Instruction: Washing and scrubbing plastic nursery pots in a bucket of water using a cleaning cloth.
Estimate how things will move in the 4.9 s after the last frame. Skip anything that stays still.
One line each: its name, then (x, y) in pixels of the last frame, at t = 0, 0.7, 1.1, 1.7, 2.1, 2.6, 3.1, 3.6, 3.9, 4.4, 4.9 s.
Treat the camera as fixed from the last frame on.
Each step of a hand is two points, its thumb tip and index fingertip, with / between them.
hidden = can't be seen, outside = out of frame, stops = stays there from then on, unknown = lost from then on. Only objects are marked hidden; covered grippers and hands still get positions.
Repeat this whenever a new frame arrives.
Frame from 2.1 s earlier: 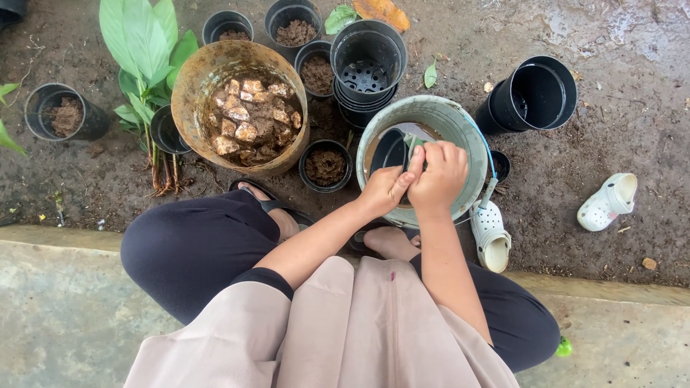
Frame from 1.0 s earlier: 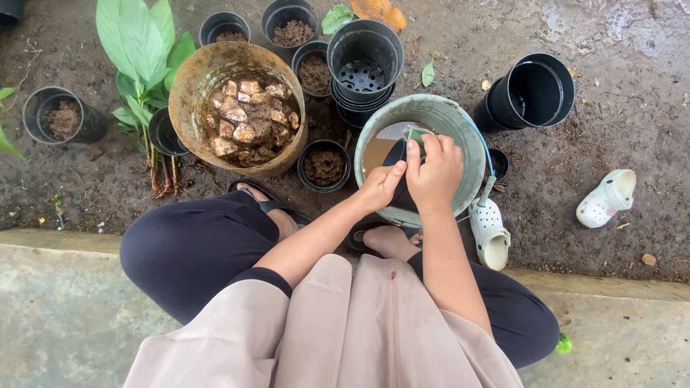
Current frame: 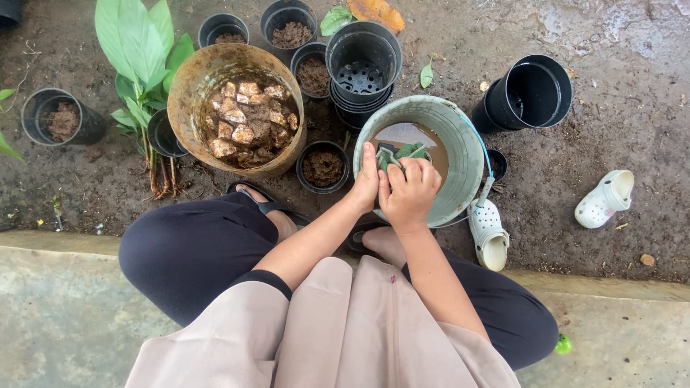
black plastic nursery pot: (382, 183) (398, 149) (400, 157) (398, 163) (402, 167) (427, 184) (407, 177) (405, 173) (392, 174) (391, 153) (404, 161)
green cleaning cloth: (402, 156) (417, 162) (442, 157) (425, 151) (418, 145) (454, 149) (414, 144) (420, 150) (406, 155) (406, 174) (443, 199)
left hand: (367, 138)/(391, 153) (374, 150)/(389, 161) (376, 157)/(390, 173) (383, 152)/(399, 170) (429, 199)/(409, 198) (417, 201)/(410, 200) (411, 196)/(404, 193) (410, 188)/(406, 187) (392, 159)/(401, 176) (367, 138)/(372, 149) (395, 152)/(400, 157)
right hand: (381, 171)/(390, 168) (389, 179)/(403, 174) (437, 150)/(445, 152) (430, 160)/(433, 150) (418, 147)/(422, 145) (465, 120)/(459, 130) (413, 148)/(416, 147) (420, 149)/(428, 155) (402, 161)/(410, 165) (372, 188)/(383, 186) (473, 174)/(463, 183)

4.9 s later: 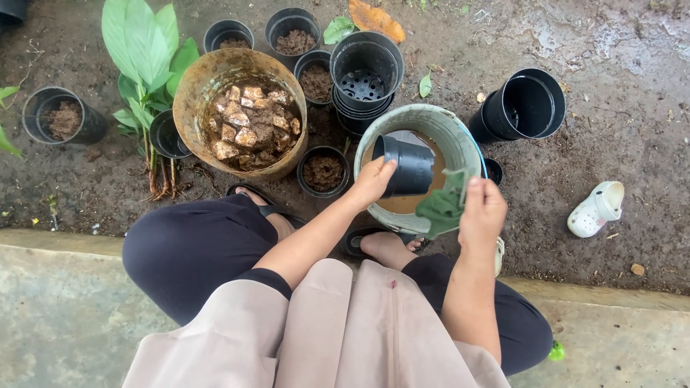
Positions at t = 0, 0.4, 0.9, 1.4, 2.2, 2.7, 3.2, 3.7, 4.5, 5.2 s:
black plastic nursery pot: (405, 167) (414, 193) (398, 175) (396, 168) (395, 172) (405, 148) (411, 173) (402, 171) (395, 177) (405, 174)
green cleaning cloth: (443, 205) (429, 171) (408, 161) (407, 162) (410, 153) (423, 164) (447, 168) (421, 163) (425, 157) (438, 164)
left hand: (396, 159)/(401, 164) (407, 179)/(411, 186) (403, 176)/(401, 187) (403, 167)/(406, 181) (394, 165)/(399, 183) (386, 148)/(396, 168) (402, 175)/(404, 159) (430, 209)/(417, 194) (408, 175)/(420, 171) (402, 169)/(402, 176)
right hand: (473, 181)/(463, 190) (457, 148)/(461, 141) (419, 158)/(416, 152) (425, 168)/(414, 149) (404, 152)/(415, 150) (399, 174)/(419, 160) (444, 164)/(454, 161) (411, 164)/(414, 153) (422, 169)/(427, 152) (446, 134)/(445, 149)

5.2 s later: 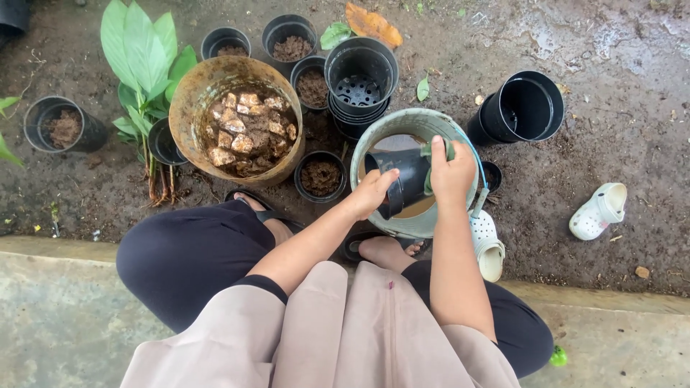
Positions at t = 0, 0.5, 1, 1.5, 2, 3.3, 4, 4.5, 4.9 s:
black plastic nursery pot: (402, 178) (395, 182) (392, 154) (408, 149) (402, 157) (397, 184) (392, 183) (400, 185) (393, 180)
green cleaning cloth: (433, 167) (423, 161) (415, 198) hidden hidden (400, 159) (409, 164) (408, 159) (412, 157)
left hand: (398, 172)/(399, 180) (394, 201)/(403, 197) (382, 160)/(386, 159) (403, 153)/(408, 153) (406, 170)/(398, 146) (411, 183)/(403, 185) (407, 201)/(393, 200) (412, 210)/(411, 196) (407, 203)/(405, 190)
right hand: (441, 138)/(440, 152) (414, 155)/(423, 160) (407, 187)/(418, 183) (404, 185)/(411, 182) (419, 187)/(425, 185) (399, 157)/(410, 153) (392, 165)/(405, 169) (414, 139)/(417, 157) (416, 150)/(415, 160)

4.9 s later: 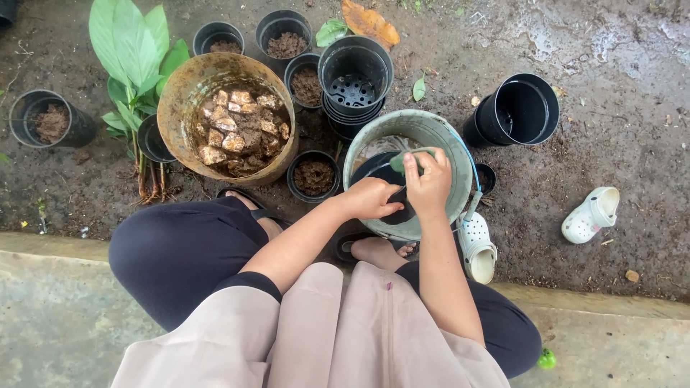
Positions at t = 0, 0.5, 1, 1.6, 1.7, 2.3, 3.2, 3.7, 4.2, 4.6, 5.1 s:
black plastic nursery pot: (386, 183) (387, 177) (389, 165) (393, 159) (390, 152) (405, 148) (399, 171) (394, 169) (394, 172) (383, 170) (382, 167)
green cleaning cloth: (405, 161) (414, 165) (423, 165) (420, 178) (417, 182) (423, 184) (431, 187) (430, 173) (415, 169) (406, 160) (402, 162)
left hand: (400, 207)/(398, 194) (406, 209)/(401, 196) (394, 201)/(394, 190) (401, 188)/(397, 184) (400, 180)/(397, 177) (394, 163)/(397, 144) (393, 168)/(391, 159) (390, 158)/(386, 157) (400, 166)/(397, 164) (392, 160)/(401, 169) (380, 158)/(389, 163)
right hand: (409, 154)/(408, 164) (408, 160)/(418, 177) (410, 160)/(414, 177) (417, 180)/(421, 188) (424, 173)/(423, 188) (395, 180)/(414, 177) (429, 178)/(430, 174) (431, 175)/(433, 170) (413, 174)/(423, 152) (392, 162)/(402, 155) (386, 166)/(400, 157)

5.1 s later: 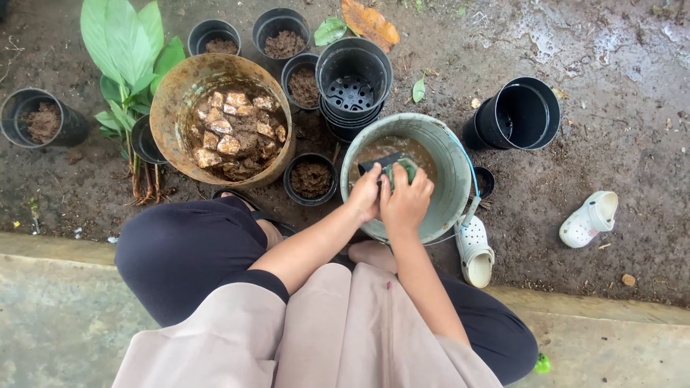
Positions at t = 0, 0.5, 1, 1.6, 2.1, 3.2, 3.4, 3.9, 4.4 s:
black plastic nursery pot: (381, 172) (396, 174) (396, 172) (400, 177) (400, 177) (408, 193) (416, 188) (392, 181) (389, 184)
green cleaning cloth: (400, 170) (433, 180) (436, 172) (438, 175) (434, 181) (436, 177) (435, 175) (430, 169) (427, 169)
left hand: (379, 164)/(387, 168) (376, 159)/(383, 164) (387, 163)/(385, 169) (392, 172)/(389, 175) (393, 178)/(390, 180) (410, 222)/(402, 214) (410, 207)/(403, 206) (388, 172)/(385, 174) (381, 175)/(378, 176)
right hand: (384, 175)/(398, 166) (424, 168)/(435, 177) (459, 145)/(446, 149) (439, 165)/(430, 175) (446, 160)/(460, 166) (423, 156)/(424, 162) (427, 161)/(426, 162) (430, 166)/(434, 144) (437, 140)/(443, 150)

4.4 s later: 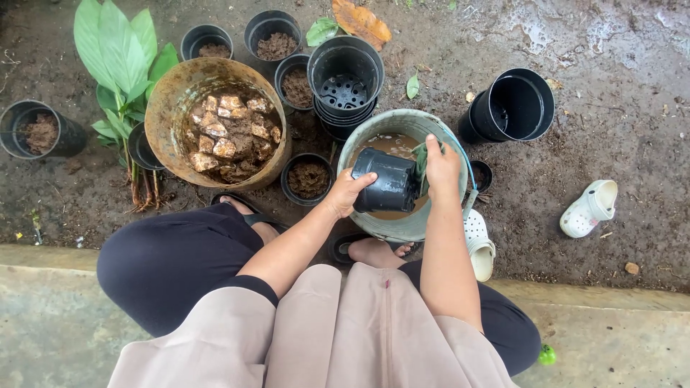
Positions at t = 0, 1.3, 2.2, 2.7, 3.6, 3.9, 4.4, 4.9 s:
black plastic nursery pot: (385, 181) (392, 175) (389, 173) (399, 169) (403, 183) (393, 172) (396, 180) (399, 165)
green cleaning cloth: (423, 165) (438, 173) (417, 182) (437, 189) (431, 167) (415, 167) (424, 170) (416, 164)
left hand: (377, 173)/(373, 173) (384, 164)/(385, 165) (363, 169)/(374, 175) (362, 158)/(377, 166) (401, 218)/(393, 202) (381, 189)/(380, 174) (375, 175)/(371, 164) (393, 191)/(386, 185)
right hand: (431, 136)/(437, 145) (452, 156)/(449, 156) (408, 183)/(411, 179) (433, 180)/(437, 181) (427, 179)/(437, 161) (400, 169)/(396, 170) (417, 184)/(427, 165) (397, 172)/(393, 164)

